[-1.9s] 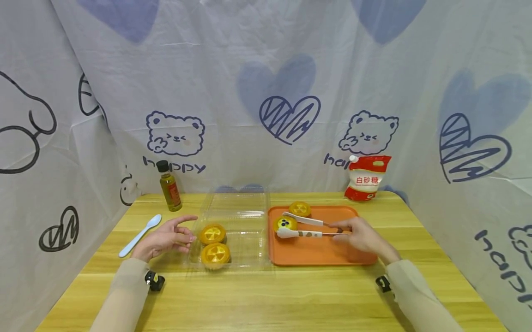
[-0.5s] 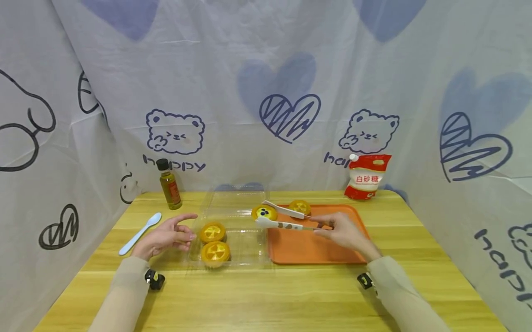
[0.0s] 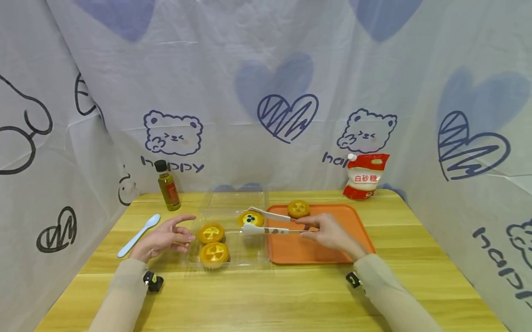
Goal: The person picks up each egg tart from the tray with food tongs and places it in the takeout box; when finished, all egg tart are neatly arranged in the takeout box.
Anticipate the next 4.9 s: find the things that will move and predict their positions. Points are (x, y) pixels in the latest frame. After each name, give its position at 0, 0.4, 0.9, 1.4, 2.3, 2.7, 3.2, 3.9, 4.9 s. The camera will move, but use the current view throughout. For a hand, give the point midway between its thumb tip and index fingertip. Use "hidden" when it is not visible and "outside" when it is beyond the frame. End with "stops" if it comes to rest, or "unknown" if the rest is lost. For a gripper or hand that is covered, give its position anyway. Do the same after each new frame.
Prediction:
white-tipped food tongs: (279, 225) (271, 226) (265, 228) (264, 229) (264, 228) (264, 229) (270, 225) (292, 216) (322, 213)
egg tart with blueberries: (250, 220) (242, 224) (238, 229) (239, 235) stops
right hand: (293, 225) (285, 224) (277, 226) (274, 228) (276, 226) (276, 226) (284, 224) (305, 218) (329, 216)

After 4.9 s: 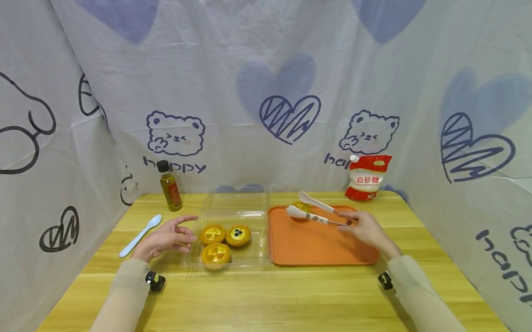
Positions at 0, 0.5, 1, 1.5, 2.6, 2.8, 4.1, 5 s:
white-tipped food tongs: (323, 214) (326, 214) (326, 216) (325, 216) (321, 216) (318, 215) (297, 223) (284, 233)
egg tart with yellow fruit pieces: (300, 209) (300, 209) (300, 209) (301, 210) (295, 210) (290, 208) (269, 219) (255, 235)
right hand: (331, 217) (334, 216) (333, 218) (332, 218) (331, 220) (327, 220) (312, 226) (298, 231)

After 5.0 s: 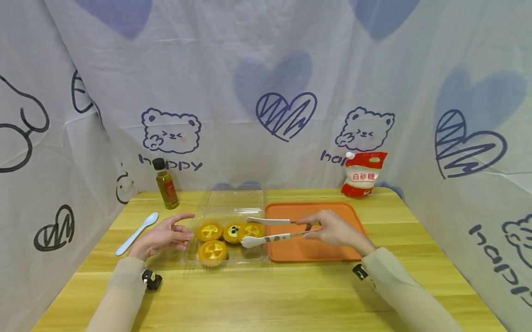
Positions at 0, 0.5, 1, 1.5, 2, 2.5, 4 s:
white-tipped food tongs: (281, 230) (276, 231) (275, 232) (273, 230) (276, 228) (274, 229) (296, 225)
egg tart with yellow fruit pieces: (252, 232) (248, 240) (248, 244) (247, 247) stops
right hand: (294, 227) (290, 227) (287, 226) (287, 222) (290, 221) (289, 221) (312, 225)

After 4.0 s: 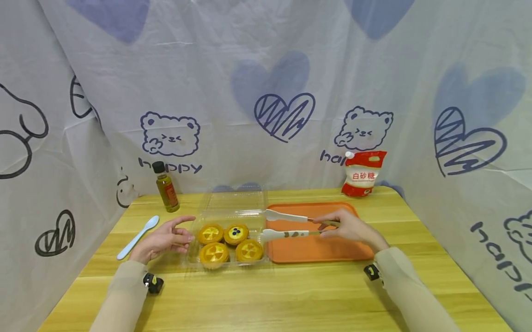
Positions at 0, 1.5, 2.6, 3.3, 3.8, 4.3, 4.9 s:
white-tipped food tongs: (297, 226) (351, 211) (380, 219) (380, 229) stops
right hand: (313, 225) (360, 220) (382, 226) (381, 236) (381, 238) (377, 228) (336, 222)

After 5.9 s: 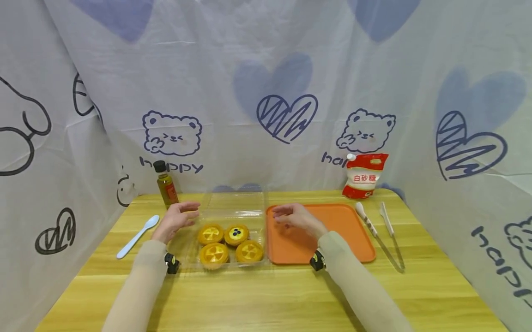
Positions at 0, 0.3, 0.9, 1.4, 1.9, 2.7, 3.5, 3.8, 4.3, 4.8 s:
left hand: (201, 206) (202, 205) (203, 204) (200, 201) (198, 197) (199, 198) (197, 203) (194, 206) (197, 212) (194, 221)
right hand: (271, 213) (267, 208) (266, 205) (265, 203) (265, 198) (266, 198) (266, 201) (266, 205) (266, 213) (266, 226)

